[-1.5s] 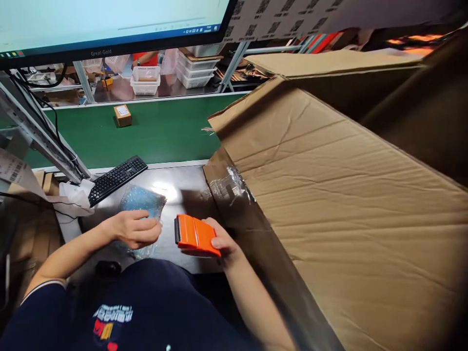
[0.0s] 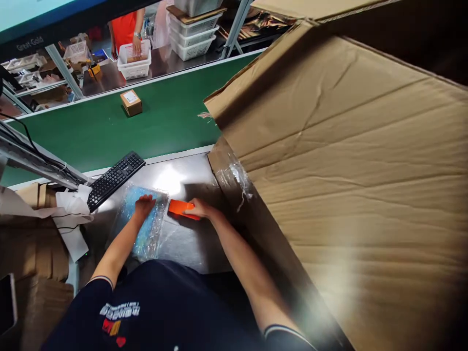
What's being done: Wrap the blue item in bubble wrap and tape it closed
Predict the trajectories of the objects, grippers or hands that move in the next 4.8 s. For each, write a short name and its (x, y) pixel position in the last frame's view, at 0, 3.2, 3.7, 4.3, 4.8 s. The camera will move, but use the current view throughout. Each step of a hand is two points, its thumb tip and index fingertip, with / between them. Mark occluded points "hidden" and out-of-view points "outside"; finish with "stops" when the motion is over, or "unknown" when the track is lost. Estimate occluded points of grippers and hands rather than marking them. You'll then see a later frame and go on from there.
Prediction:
orange tape dispenser: (184, 210) hidden (222, 206) (203, 190) (217, 207)
blue item in bubble wrap: (143, 224) hidden (151, 221) stops

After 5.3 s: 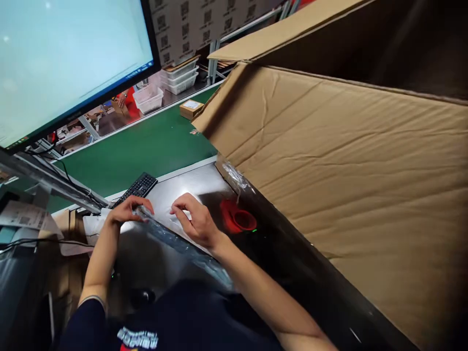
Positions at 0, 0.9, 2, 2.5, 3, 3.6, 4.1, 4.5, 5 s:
orange tape dispenser: (238, 217) (238, 217) (238, 217) (235, 216) (231, 222) (219, 278) (212, 262) stops
blue item in bubble wrap: (183, 248) (203, 281) (185, 228) (147, 227) (159, 235) (151, 239) (161, 237) stops
left hand: (150, 221)/(153, 214) (148, 240)/(150, 235) (181, 237)/(185, 228) (149, 225)/(151, 218) (184, 255)/(182, 241) (192, 248)/(189, 254) (177, 222)/(176, 223) (175, 224)/(171, 218) (188, 258)/(185, 237)

